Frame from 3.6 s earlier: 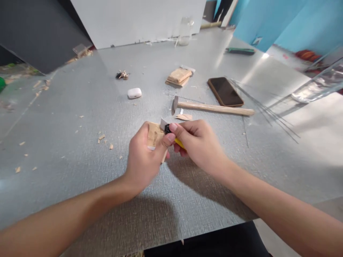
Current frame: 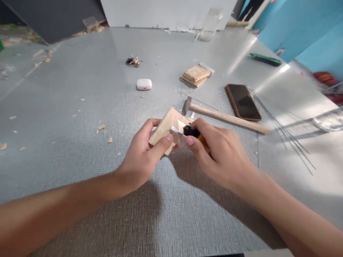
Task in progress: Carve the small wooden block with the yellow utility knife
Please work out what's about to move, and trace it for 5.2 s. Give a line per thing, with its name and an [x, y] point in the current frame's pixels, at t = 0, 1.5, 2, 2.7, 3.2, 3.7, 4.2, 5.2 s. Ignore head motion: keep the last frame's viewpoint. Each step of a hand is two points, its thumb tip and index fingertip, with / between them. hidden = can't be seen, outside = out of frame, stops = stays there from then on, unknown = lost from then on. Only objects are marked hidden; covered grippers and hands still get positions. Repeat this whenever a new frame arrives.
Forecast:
small wooden block: [168, 130] [170, 132] [168, 134] [171, 140] [171, 141] [169, 137] [168, 133] [169, 140]
yellow utility knife: [197, 136] [208, 141] [205, 146] [206, 149] [201, 150] [197, 141] [198, 145] [195, 151]
left hand: [175, 131]/[171, 127] [180, 139]/[175, 131] [184, 144]/[173, 133] [186, 151]/[178, 136] [188, 153]/[177, 136] [184, 143]/[174, 136] [182, 150]/[171, 127] [189, 161]/[174, 132]
right hand: [184, 136]/[195, 145] [199, 138]/[197, 147] [194, 140]/[197, 155] [192, 149]/[196, 160] [191, 148]/[193, 157] [192, 141]/[192, 145] [188, 145]/[187, 148] [182, 154]/[177, 142]

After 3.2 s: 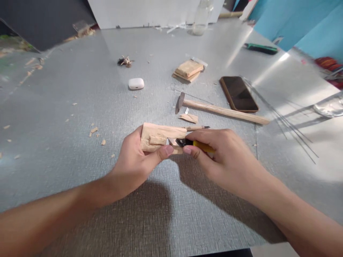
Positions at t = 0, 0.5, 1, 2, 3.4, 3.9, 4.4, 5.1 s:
small wooden block: [163, 138] [162, 134] [160, 131] [161, 138] [160, 139] [162, 140] [165, 142] [158, 134]
yellow utility knife: [195, 146] [191, 137] [192, 141] [189, 147] [189, 144] [191, 148] [194, 152] [198, 138]
left hand: [181, 150]/[170, 133] [177, 140]/[167, 133] [175, 147]/[163, 125] [182, 157]/[166, 129] [181, 151]/[160, 132] [184, 160]/[162, 128] [185, 160]/[161, 131] [176, 148]/[155, 127]
right hand: [185, 145]/[187, 153] [186, 137]/[187, 141] [181, 141]/[181, 145] [175, 151]/[171, 140] [178, 147]/[174, 143] [176, 152]/[171, 139] [176, 151]/[169, 141] [182, 137]/[196, 150]

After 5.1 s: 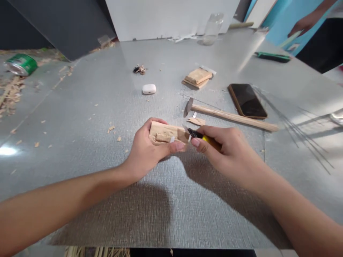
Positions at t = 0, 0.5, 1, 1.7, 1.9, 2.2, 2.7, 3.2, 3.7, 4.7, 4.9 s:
yellow utility knife: [205, 139] [197, 147] [197, 148] [197, 148] [197, 149] [197, 149] [195, 149] [191, 144] [187, 140] [194, 138] [192, 133]
left hand: [185, 147]/[166, 128] [188, 157]/[169, 126] [190, 161]/[169, 129] [193, 155]/[166, 131] [193, 157]/[166, 131] [193, 157]/[167, 130] [189, 151]/[164, 130] [183, 139]/[161, 125] [183, 140]/[162, 128] [174, 130]/[175, 129] [173, 130]/[174, 128]
right hand: [190, 138]/[203, 150] [189, 149]/[201, 160] [184, 150]/[188, 157] [181, 147]/[191, 159] [182, 152]/[192, 159] [182, 151]/[187, 155] [182, 150]/[187, 156] [181, 146]/[187, 148] [189, 138]/[189, 141] [187, 140]/[194, 149] [191, 130]/[193, 136]

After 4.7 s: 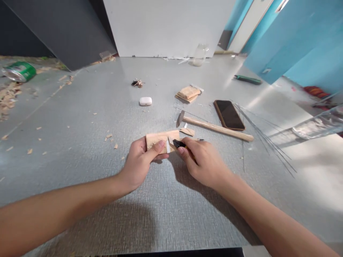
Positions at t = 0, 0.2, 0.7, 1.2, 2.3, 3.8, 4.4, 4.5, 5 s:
small wooden block: [162, 141] [162, 139] [161, 138] [164, 140] [163, 138] [156, 136] [152, 132] [152, 133] [160, 139]
yellow utility knife: [184, 146] [183, 142] [186, 140] [179, 149] [174, 150] [215, 125] [193, 129] [193, 130] [184, 139]
left hand: [167, 139]/[168, 138] [166, 140]/[167, 137] [165, 136]/[166, 131] [167, 146]/[171, 131] [159, 147]/[168, 133] [149, 138]/[154, 132] [162, 133]/[151, 128] [164, 134]/[151, 130] [172, 146]/[161, 133]
right hand: [178, 148]/[185, 156] [181, 140]/[184, 145] [179, 142]/[183, 149] [172, 151]/[176, 157] [163, 150]/[167, 155] [206, 120]/[204, 131] [187, 131]/[185, 127] [186, 132]/[185, 125] [180, 141]/[179, 134]

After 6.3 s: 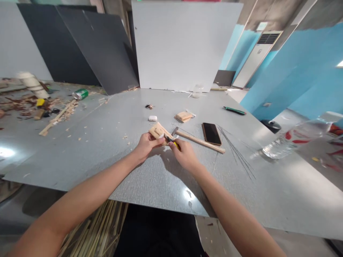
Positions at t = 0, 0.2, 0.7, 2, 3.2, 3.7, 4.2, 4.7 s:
small wooden block: [160, 133] [160, 134] [161, 133] [157, 132] [157, 133] stops
yellow utility knife: [175, 143] [175, 144] [177, 139] [172, 156] [170, 159] stops
left hand: [167, 138]/[164, 136] [168, 140]/[165, 137] [169, 139]/[166, 136] [169, 141]/[157, 128] [170, 144]/[155, 123] [170, 143]/[153, 124] [169, 139]/[149, 127] [170, 142]/[151, 126]
right hand: [169, 142]/[173, 150] [169, 143]/[172, 151] [176, 139]/[178, 139] [160, 145]/[168, 151] [165, 144]/[164, 150] [165, 143]/[165, 151] [163, 141]/[164, 150] [164, 144]/[165, 152]

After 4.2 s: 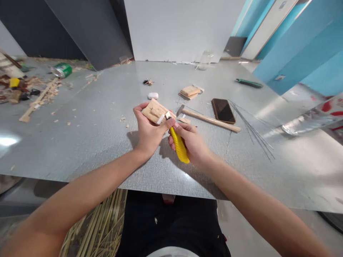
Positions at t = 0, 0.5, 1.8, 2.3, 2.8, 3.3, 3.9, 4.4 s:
small wooden block: [158, 114] [160, 112] [162, 112] [157, 114] [156, 113] [160, 114] [164, 116] [171, 118]
yellow utility knife: [178, 141] [180, 143] [179, 143] [179, 142] [184, 135] [180, 128] [188, 122] [191, 120]
left hand: [179, 118]/[151, 104] [182, 120]/[153, 103] [180, 121]/[154, 104] [178, 119]/[151, 108] [162, 110]/[146, 106] [166, 112]/[155, 109] [164, 113]/[156, 111] [175, 116]/[169, 112]
right hand: [170, 121]/[172, 132] [172, 124]/[173, 134] [172, 123]/[174, 135] [170, 121]/[170, 132] [181, 115]/[180, 126] [169, 127]/[180, 133] [184, 125]/[189, 129] [185, 121]/[186, 123]

